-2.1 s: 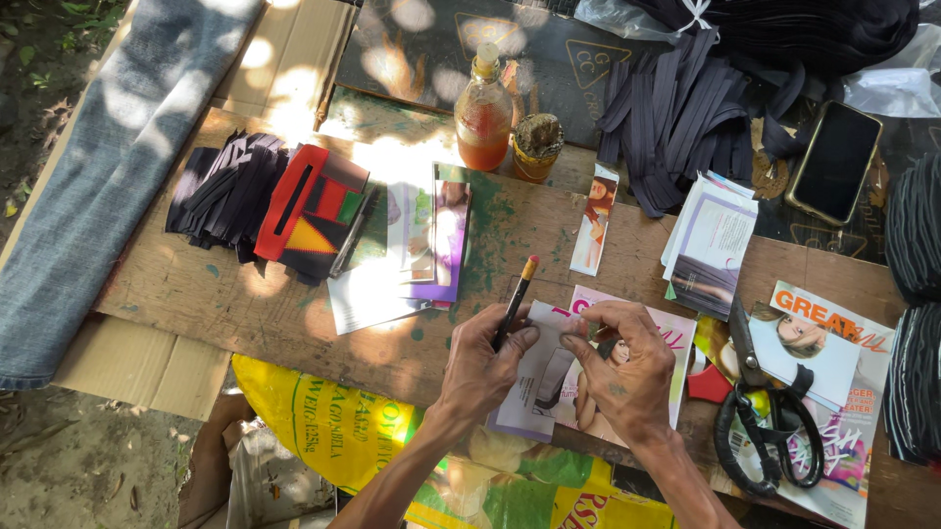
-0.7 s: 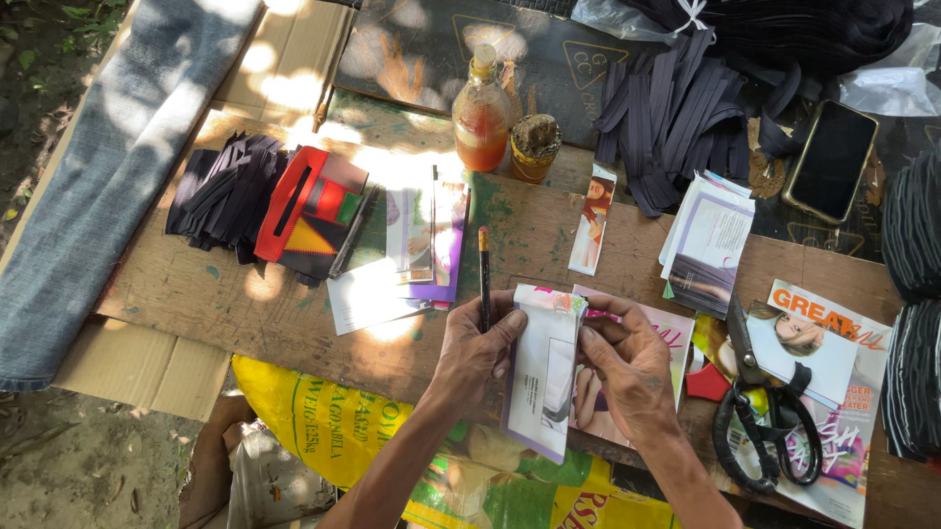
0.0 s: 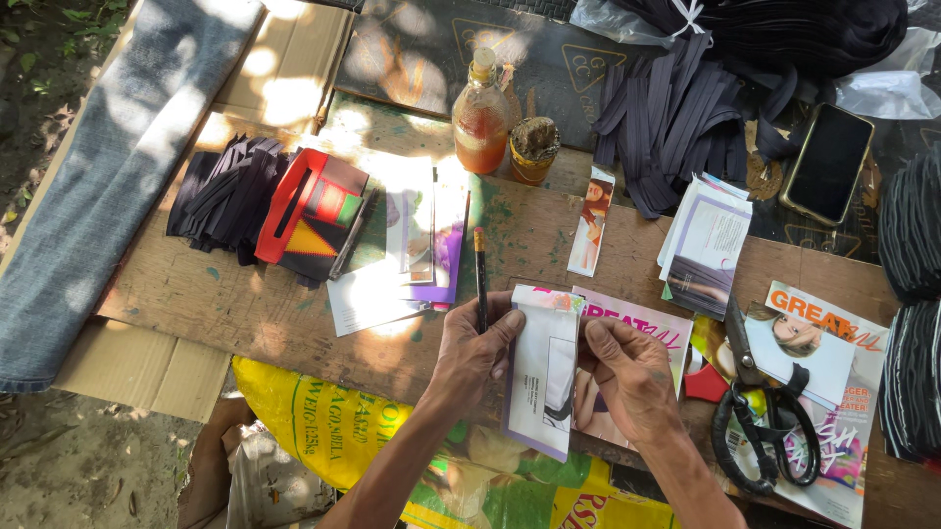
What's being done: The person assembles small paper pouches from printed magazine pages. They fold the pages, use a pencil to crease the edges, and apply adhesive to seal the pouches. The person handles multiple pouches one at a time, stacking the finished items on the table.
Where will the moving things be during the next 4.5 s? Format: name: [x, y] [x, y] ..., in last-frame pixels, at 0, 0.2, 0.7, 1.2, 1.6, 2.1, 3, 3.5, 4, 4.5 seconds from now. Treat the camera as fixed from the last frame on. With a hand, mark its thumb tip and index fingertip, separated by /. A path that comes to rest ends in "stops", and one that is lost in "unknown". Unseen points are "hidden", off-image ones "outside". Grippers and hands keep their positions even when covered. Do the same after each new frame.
black pencil with eraser: [481, 279] [483, 281] [474, 285] [475, 290] [409, 258] [508, 299] [505, 289] [520, 299] [505, 281] [502, 271]
folded page with purple border: [541, 372] [543, 374] [535, 363] [541, 363] [569, 364] [557, 362] [554, 357] [558, 338] [553, 360] [551, 366]
left hand: [521, 314]/[527, 307] [523, 313]/[529, 308] [527, 320]/[524, 307] [527, 327]/[522, 318] [436, 281]/[411, 262] [551, 329]/[554, 323] [543, 323]/[545, 319] [548, 339]/[536, 333] [538, 317]/[528, 316] [541, 306]/[534, 308]
right hand: [595, 336]/[579, 328] [591, 337]/[583, 329] [578, 337]/[580, 325] [577, 339]/[582, 334] [604, 333]/[615, 330] [585, 329]/[584, 306] [562, 360]/[573, 324] [548, 368]/[563, 331] [548, 371]/[558, 341] [562, 347]/[572, 324]

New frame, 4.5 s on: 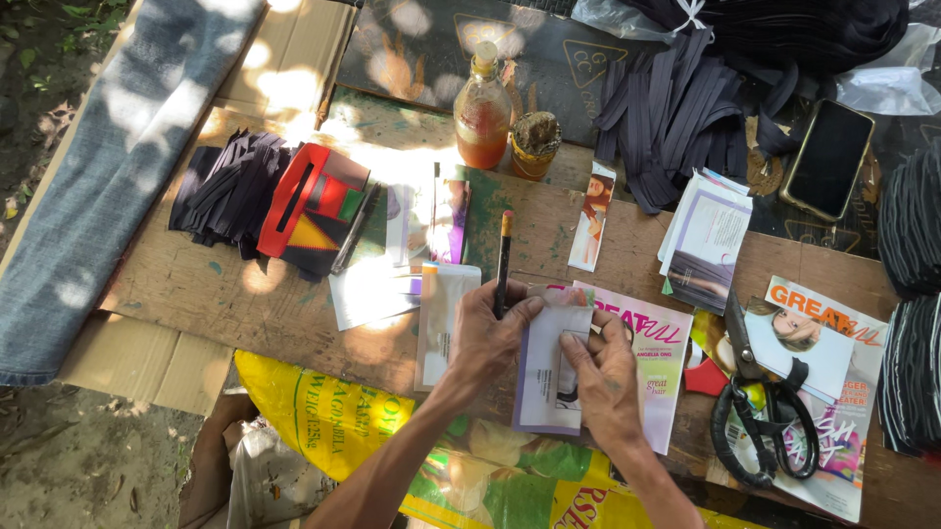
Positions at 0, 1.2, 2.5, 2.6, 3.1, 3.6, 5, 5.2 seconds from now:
black pencil with eraser: [503, 264] [518, 279] [491, 280] [491, 280] [494, 277] [516, 288] [533, 290] [535, 290]
folded page with purple border: [551, 360] [545, 377] [517, 346] [517, 346] [518, 346] [542, 354] stops
pink GREATfull magazine cover: [632, 364] [632, 364] [616, 367] [621, 372] [622, 379] [633, 387] [610, 362] [611, 363]
left hand: [541, 300]/[534, 301] [548, 314]/[537, 318] [499, 325]/[491, 322] [499, 327]/[491, 322] [502, 324]/[494, 323] [526, 334]/[519, 334] stops
right hand: [563, 341]/[573, 318] [576, 320]/[578, 303] [635, 378]/[679, 349] [648, 388]/[688, 352] [608, 380]/[615, 293] [623, 325]/[622, 306] [585, 315]/[596, 290] [586, 313]/[597, 290]

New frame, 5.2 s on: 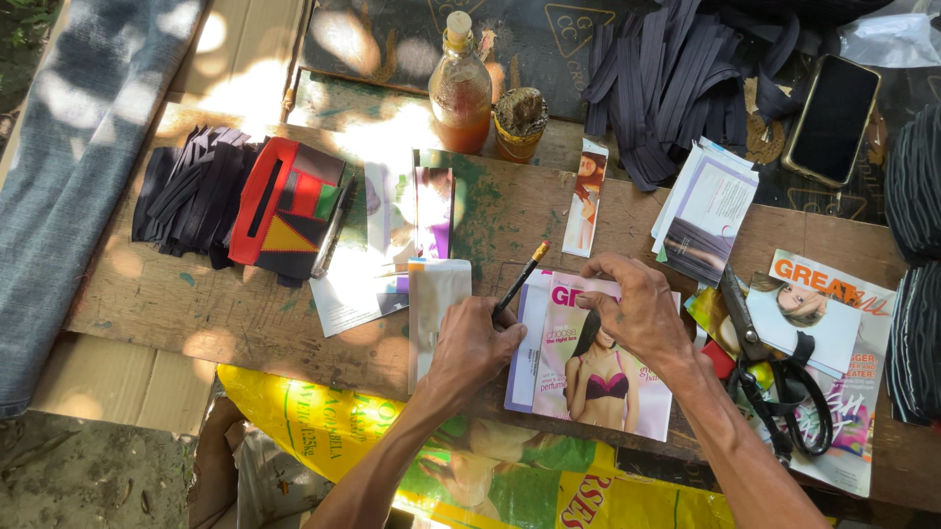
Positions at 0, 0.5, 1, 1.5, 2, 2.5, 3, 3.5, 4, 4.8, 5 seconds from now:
black pencil with eraser: [522, 281] [529, 284] [533, 288] [534, 287] [534, 286] [534, 289] [534, 289] [537, 291] [477, 258] [527, 346] [505, 463]
left hand: [520, 328]/[509, 334] [541, 341]/[503, 338] [543, 343]/[505, 334] [542, 339]/[504, 333] [540, 343]/[505, 335] [540, 342]/[506, 332] [540, 343]/[507, 330] [540, 341]/[506, 333] [516, 276]/[525, 283] [534, 339]/[557, 305] [525, 436]/[538, 400]
right hand: [577, 301]/[588, 276] [579, 299]/[589, 276] [576, 299]/[586, 276] [578, 304]/[578, 285] [577, 304]/[578, 281] [576, 305]/[578, 283] [576, 307]/[577, 285] [582, 317]/[562, 290] [551, 400]/[556, 288] [547, 397]/[559, 288] [549, 392]/[560, 288]

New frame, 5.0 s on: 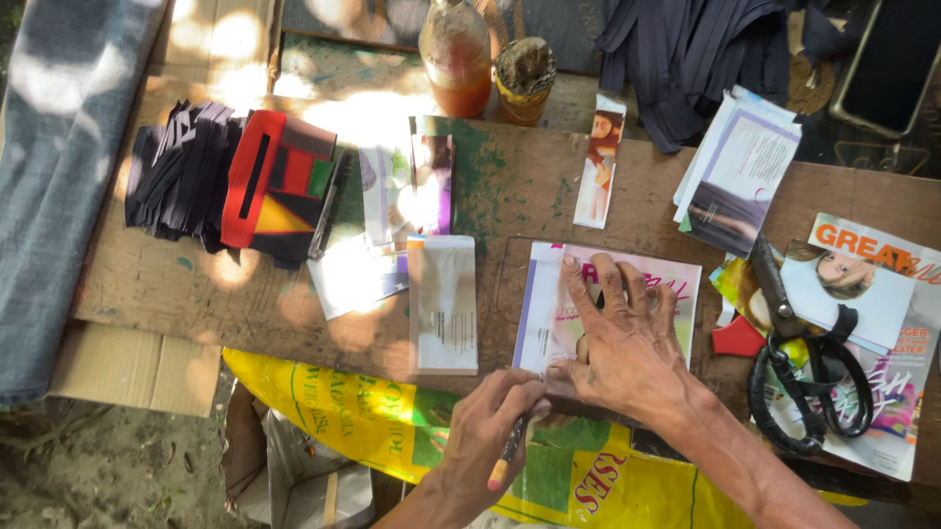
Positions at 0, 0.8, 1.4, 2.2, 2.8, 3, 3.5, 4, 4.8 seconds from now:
black pencil with eraser: [510, 445] [532, 390] [547, 263] [548, 267] [548, 267] [549, 267] [562, 265] stops
pink GREATfull magazine cover: [620, 329] [620, 332] [609, 327] [648, 338] stops
left hand: [532, 417]/[544, 383] [547, 393]/[538, 410] [530, 309]/[534, 261] [530, 312]/[534, 265] [528, 313]/[532, 265] [529, 311]/[533, 265] [568, 327]/[537, 264] stops
right hand: [559, 368]/[571, 259] [554, 375]/[567, 259] [605, 338]/[626, 237] [651, 279]/[646, 258] [642, 277]/[639, 256] stops

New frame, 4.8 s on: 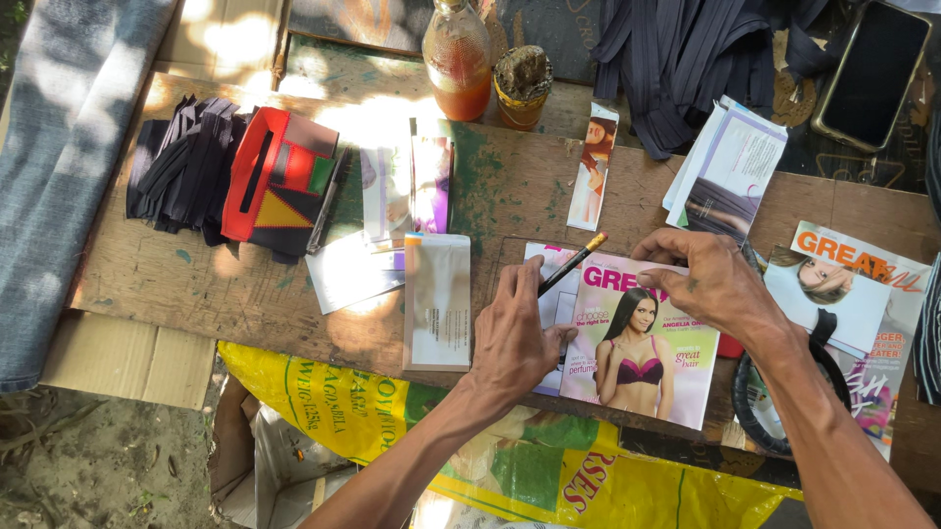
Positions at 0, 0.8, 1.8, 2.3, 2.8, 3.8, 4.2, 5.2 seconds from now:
black pencil with eraser: [568, 266] [570, 265] [572, 263] [538, 261] [574, 313] [531, 307] [528, 251] [375, 262]
folded page with purple border: [554, 314] [554, 314] [554, 314] [554, 314] [554, 314] [554, 314] [539, 328] [732, 190]
left hand: [570, 333]/[537, 260] [571, 331]/[538, 258] [574, 328]/[543, 259] [575, 257]/[573, 244] [577, 327]/[591, 282] [507, 353]/[517, 351] [528, 286]/[513, 292] [402, 288]/[391, 281]
right hand: [639, 283]/[638, 261] [619, 317]/[621, 255] [581, 374]/[602, 263] [579, 373]/[593, 263] [583, 369]/[592, 264] [575, 378]/[590, 274] [572, 380]/[609, 270] [754, 195]/[788, 167]

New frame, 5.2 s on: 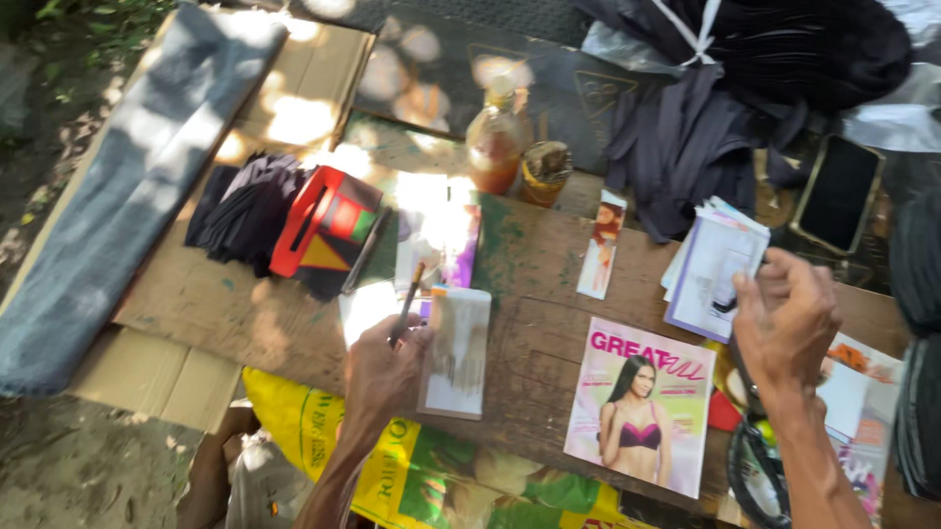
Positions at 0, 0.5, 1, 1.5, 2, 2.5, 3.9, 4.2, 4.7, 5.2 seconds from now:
black pencil with eraser: [406, 304] [469, 316] [484, 294] [501, 286] [495, 292] [514, 281] [550, 268] [548, 268] [548, 269] [545, 289]
folded white and beige page: [456, 353] [506, 360] [545, 376] [526, 377] [508, 385] [534, 376] [545, 362] stops
pink GREATfull magazine cover: [640, 407] [640, 407] [640, 407] [640, 407] [635, 407] [639, 413] [620, 378] stops
left hand: [429, 330]/[416, 324] [494, 346]/[489, 339] [525, 320]/[526, 313] [520, 317]/[508, 317] [507, 326]/[495, 322] [528, 316]/[520, 315] [548, 301]/[543, 291] [548, 301]/[543, 291] [548, 303]/[543, 292] [543, 321]/[545, 302]
right hand: [732, 281]/[758, 261] [526, 344]/[524, 322] [544, 372]/[549, 336] [559, 422]/[562, 382] [608, 411]/[624, 319] [625, 369]/[637, 335] [592, 324]/[595, 304] stops

